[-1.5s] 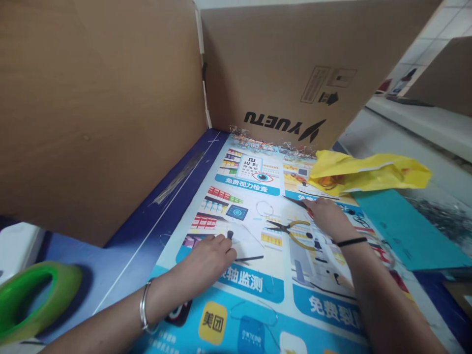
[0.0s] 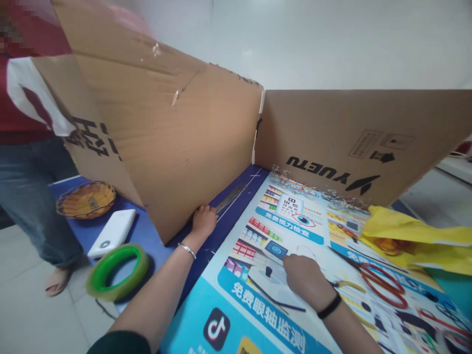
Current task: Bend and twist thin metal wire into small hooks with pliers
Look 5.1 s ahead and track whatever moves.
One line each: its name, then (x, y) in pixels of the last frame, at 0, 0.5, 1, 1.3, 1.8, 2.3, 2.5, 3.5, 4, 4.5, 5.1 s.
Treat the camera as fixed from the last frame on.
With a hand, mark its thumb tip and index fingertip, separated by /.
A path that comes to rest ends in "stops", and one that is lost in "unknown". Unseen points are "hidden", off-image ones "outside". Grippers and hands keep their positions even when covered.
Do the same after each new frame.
small bunch of thin metal wires: hidden hidden hidden hidden hidden (236, 177) (238, 162) (291, 206) (296, 203) (309, 216) (318, 232)
left hand: (216, 216)/(213, 215) (220, 211)/(216, 206) (217, 205)/(216, 203) (225, 205)/(221, 203) (225, 203)/(224, 202) (219, 196)/(219, 199) (223, 190)/(224, 191) (295, 250)/(294, 254) (295, 252)/(294, 256) (297, 255)/(297, 260) (299, 257)/(298, 263)
right hand: (294, 268)/(288, 269) (295, 269)/(288, 270) (295, 270)/(288, 270) (295, 270)/(288, 270) (296, 270)/(287, 270) (294, 270)/(287, 270) (295, 271)/(287, 270) (303, 268)/(301, 266) (300, 268)/(296, 266) stops

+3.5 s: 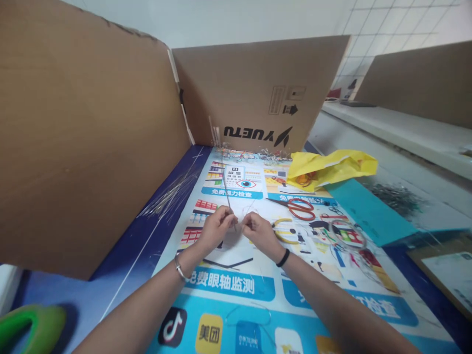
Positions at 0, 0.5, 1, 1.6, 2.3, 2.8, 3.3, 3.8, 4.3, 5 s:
small bunch of thin metal wires: (223, 177) (228, 173) (241, 181) (251, 191) (261, 189) (262, 191) (261, 190) (259, 189) (260, 191) (227, 200)
left hand: (234, 216)/(234, 219) (235, 217)/(235, 221) (237, 220)/(237, 223) (238, 221)/(239, 226) (241, 224)/(241, 229) (241, 226)/(242, 231) (242, 225)/(242, 232) (243, 226)/(244, 233) (244, 227)/(243, 233) (230, 213)/(226, 218)
right hand: (245, 227)/(243, 226) (243, 229)/(240, 228) (241, 227)/(240, 231) (242, 228)/(240, 229) (249, 209)/(251, 206) (254, 206)/(253, 209) (253, 204)/(254, 208) (255, 203)/(256, 208) (257, 203)/(259, 207) (266, 200)/(267, 201)

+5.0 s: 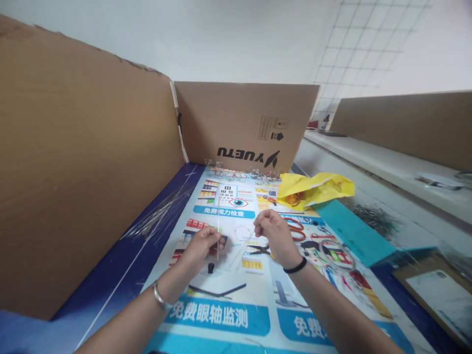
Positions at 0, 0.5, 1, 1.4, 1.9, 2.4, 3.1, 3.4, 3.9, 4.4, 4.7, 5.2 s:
red-handled scissors: (293, 227) (293, 227) (293, 227) (293, 227) (293, 227) (283, 225) (276, 219) (264, 238) (259, 239) (256, 241) (254, 246) (255, 245)
small bunch of thin metal wires: (219, 220) (207, 214) hidden hidden hidden hidden hidden hidden hidden hidden hidden hidden
single thin metal wire: (247, 246) (242, 252) (240, 243) (251, 225) (249, 226) (241, 220) (233, 217) (234, 216) (235, 219) (233, 220) stops
left hand: (222, 233)/(218, 239) (190, 237)/(194, 236) (232, 229)/(238, 229) (252, 225)/(253, 218) (247, 228)/(249, 227) (233, 223)/(237, 226) (226, 220)/(230, 219) (226, 219)/(231, 217) (227, 227)/(234, 227) (225, 228)/(231, 231) (223, 230)/(228, 233) (223, 230)/(226, 234)
right hand: (258, 220)/(259, 221) (249, 226)/(251, 229) (246, 230)/(246, 231) (251, 230)/(249, 234) (246, 234)/(247, 243) (290, 225)/(284, 223) (277, 224)/(273, 217) (254, 235)/(252, 232) (245, 233)/(247, 239) (242, 234)/(246, 243) (241, 238)/(246, 246) (239, 238)/(246, 246)

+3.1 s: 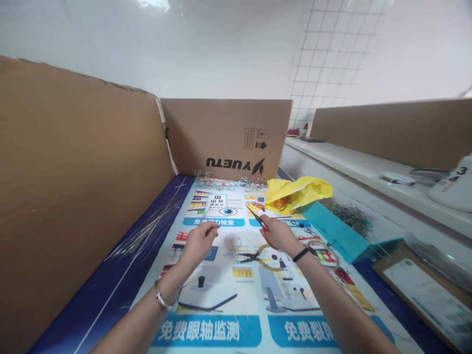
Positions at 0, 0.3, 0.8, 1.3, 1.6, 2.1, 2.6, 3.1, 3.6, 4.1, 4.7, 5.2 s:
red-handled scissors: (263, 225) (251, 244) (246, 246) (244, 248) (242, 253) (242, 252) (242, 253) (242, 252) (244, 271) (256, 293) (264, 296) (264, 296)
single thin metal wire: (222, 226) (222, 225) (224, 228) (222, 229) (221, 232) (222, 232) (221, 233) (221, 232) (210, 229) (214, 232) (211, 226) (214, 228)
left hand: (215, 230)/(220, 228) (215, 228)/(219, 226) (216, 237)/(223, 236) (214, 238)/(220, 240) (212, 240)/(217, 243) (212, 240)/(216, 243) (212, 239)/(216, 244) (212, 239)/(216, 243) (204, 232)/(207, 232) (208, 235)/(211, 236) (202, 231)/(210, 233) (204, 232)/(212, 233)
right hand: (265, 229)/(261, 223) (242, 243)/(241, 240) (233, 241)/(236, 247) (231, 243)/(236, 251) (229, 246)/(235, 255) (228, 247)/(235, 254) (228, 248)/(233, 253) (228, 248)/(232, 253) (252, 277)/(243, 272) (263, 309)/(264, 308) (214, 313)/(213, 318) (216, 304)/(213, 308)

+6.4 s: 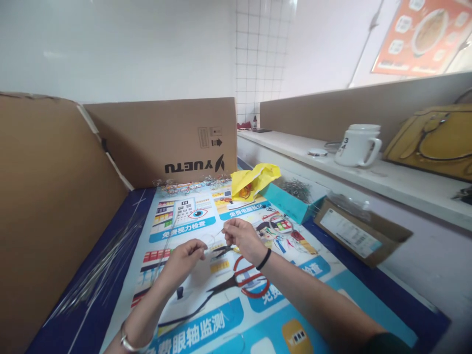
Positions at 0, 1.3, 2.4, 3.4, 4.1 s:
right hand: (225, 226)/(226, 227) (221, 231)/(224, 233) (214, 244)/(217, 246) stops

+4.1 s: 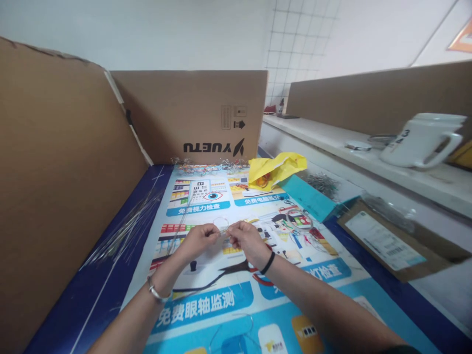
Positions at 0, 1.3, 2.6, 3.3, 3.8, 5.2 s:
red-handled scissors: (251, 267) (251, 267) (236, 246) (230, 247) (227, 246) (233, 261)
single thin metal wire: (223, 231) (222, 232) (217, 226) (213, 231) (212, 237) (213, 231)
left hand: (217, 236)/(218, 240) (215, 236)/(217, 240) (213, 229)/(216, 234) (209, 235)/(211, 240) (209, 238)/(211, 244) (216, 233)/(220, 229)
right hand: (230, 229)/(231, 231) (228, 229)/(229, 231) (224, 247)/(227, 240) (213, 246)/(223, 248) (216, 255)/(221, 251) (214, 234)/(217, 239)

